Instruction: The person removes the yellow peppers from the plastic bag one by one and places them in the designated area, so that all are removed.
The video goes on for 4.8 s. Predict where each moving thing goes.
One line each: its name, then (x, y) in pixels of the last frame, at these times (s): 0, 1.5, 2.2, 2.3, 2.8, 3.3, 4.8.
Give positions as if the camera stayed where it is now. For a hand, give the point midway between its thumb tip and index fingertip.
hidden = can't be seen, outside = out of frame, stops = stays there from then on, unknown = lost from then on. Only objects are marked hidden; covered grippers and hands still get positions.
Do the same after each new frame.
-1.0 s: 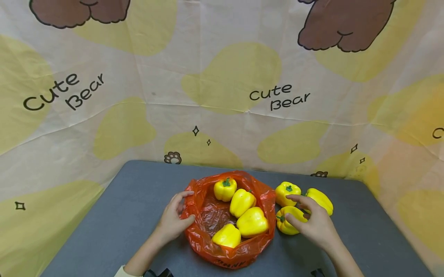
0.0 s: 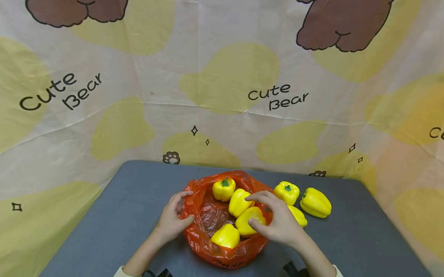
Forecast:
yellow bell pepper: (250, 222) (249, 223) (249, 223) (249, 223) (250, 219) (250, 215) (297, 207)
right hand: (244, 212) (241, 223) (242, 223) (241, 223) (242, 220) (243, 215) (292, 204)

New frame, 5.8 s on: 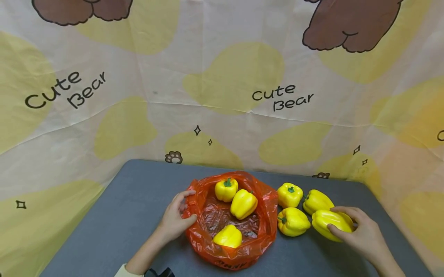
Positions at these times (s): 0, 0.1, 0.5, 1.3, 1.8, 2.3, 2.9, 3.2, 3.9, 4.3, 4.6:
right hand: (325, 218) (326, 219) (325, 220) (323, 222) (322, 222) (319, 214) (310, 205) (301, 201) (272, 192) (254, 193) (244, 195)

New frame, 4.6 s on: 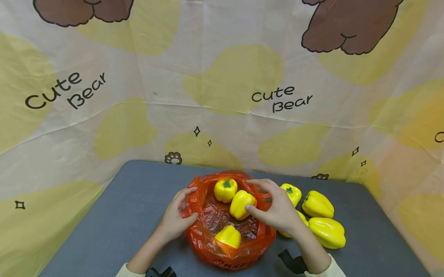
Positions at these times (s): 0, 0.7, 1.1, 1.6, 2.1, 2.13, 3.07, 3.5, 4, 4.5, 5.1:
yellow bell pepper: (243, 205) (242, 205) (242, 205) (241, 205) (241, 205) (241, 205) (242, 204) (242, 201) (248, 196) (261, 188) (287, 183)
right hand: (243, 195) (235, 202) (235, 203) (234, 205) (234, 205) (234, 205) (234, 204) (235, 201) (241, 195) (255, 187) (281, 181)

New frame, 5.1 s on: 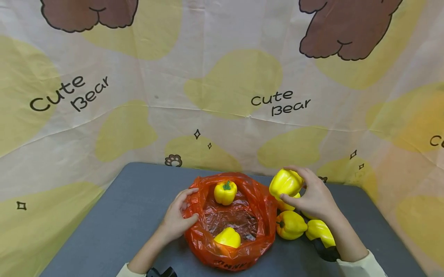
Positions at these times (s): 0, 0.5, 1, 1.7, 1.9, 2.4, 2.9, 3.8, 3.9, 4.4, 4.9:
yellow bell pepper: (286, 185) (309, 186) (328, 193) (344, 202) (345, 204) (348, 209) (348, 213) stops
right hand: (280, 183) (302, 184) (323, 188) (342, 198) (344, 199) (346, 202) (346, 207) (344, 207) (343, 206) (338, 195) (326, 190)

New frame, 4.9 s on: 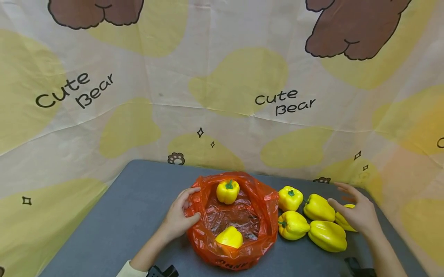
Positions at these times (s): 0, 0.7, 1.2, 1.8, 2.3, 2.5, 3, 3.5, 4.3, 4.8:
right hand: (330, 191) (305, 184) (275, 179) (241, 182) (227, 188) (226, 189) (225, 190) stops

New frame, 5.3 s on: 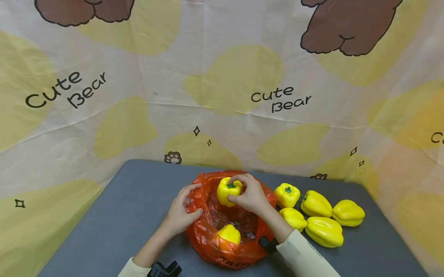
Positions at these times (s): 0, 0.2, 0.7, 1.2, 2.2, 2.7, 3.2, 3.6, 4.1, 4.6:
yellow bell pepper: (230, 192) (231, 192) (239, 190) (260, 188) (319, 197) (344, 207) (361, 220) (361, 227) (358, 234) (356, 235)
right hand: (226, 192) (228, 192) (237, 189) (259, 187) (319, 196) (343, 206) (361, 218) (359, 224) (356, 229) (354, 232)

